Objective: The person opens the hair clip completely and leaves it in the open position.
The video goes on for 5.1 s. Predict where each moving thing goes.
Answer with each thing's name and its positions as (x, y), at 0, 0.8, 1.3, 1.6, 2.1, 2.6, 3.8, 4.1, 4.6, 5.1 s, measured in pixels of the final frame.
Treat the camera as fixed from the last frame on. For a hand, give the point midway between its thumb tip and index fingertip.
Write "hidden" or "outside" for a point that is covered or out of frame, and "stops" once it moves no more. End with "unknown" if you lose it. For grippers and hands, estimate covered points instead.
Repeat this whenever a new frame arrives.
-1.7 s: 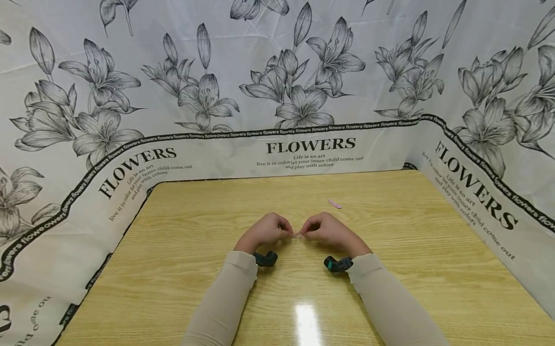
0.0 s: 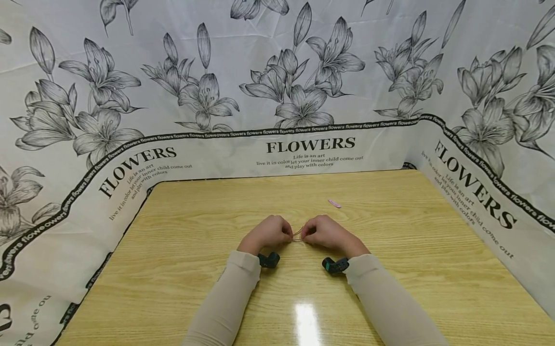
left hand: (300, 238) (300, 238) (300, 237) (299, 235) (301, 228) (310, 219) (322, 198) (325, 197) (328, 197) (330, 199)
right hand: (311, 238) (311, 238) (310, 238) (309, 237) (311, 229) (316, 217) (335, 203) (339, 202) (344, 203) (347, 206)

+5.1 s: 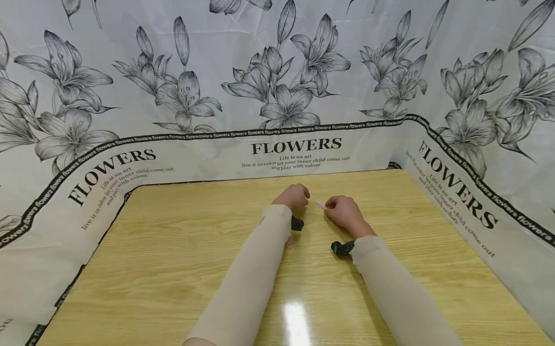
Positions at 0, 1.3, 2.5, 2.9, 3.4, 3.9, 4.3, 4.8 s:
light pink hair clip: (321, 205) (322, 206) (325, 202) (323, 201) (318, 202) (310, 203) (304, 204) (295, 208)
left hand: (318, 201) (321, 205) (327, 199) (326, 199) (322, 201) (314, 202) (308, 203) (300, 206)
right hand: (334, 208) (334, 207) (338, 201) (336, 200) (331, 199) (324, 200) (318, 202) (309, 206)

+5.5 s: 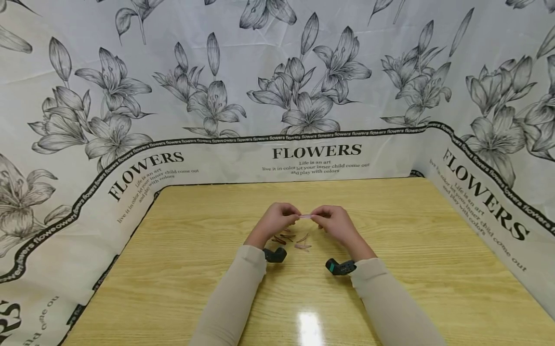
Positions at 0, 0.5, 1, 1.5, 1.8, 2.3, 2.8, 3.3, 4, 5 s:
light pink hair clip: (305, 216) (302, 220) (302, 219) (302, 220) (302, 220) (302, 221) (300, 221) (300, 222) (294, 226) (286, 238)
left hand: (309, 215) (306, 219) (306, 218) (307, 218) (306, 219) (305, 220) (303, 219) (303, 219) (297, 224) (290, 236)
right hand: (318, 215) (315, 218) (316, 218) (316, 218) (316, 219) (316, 220) (314, 219) (314, 220) (306, 227) (299, 237)

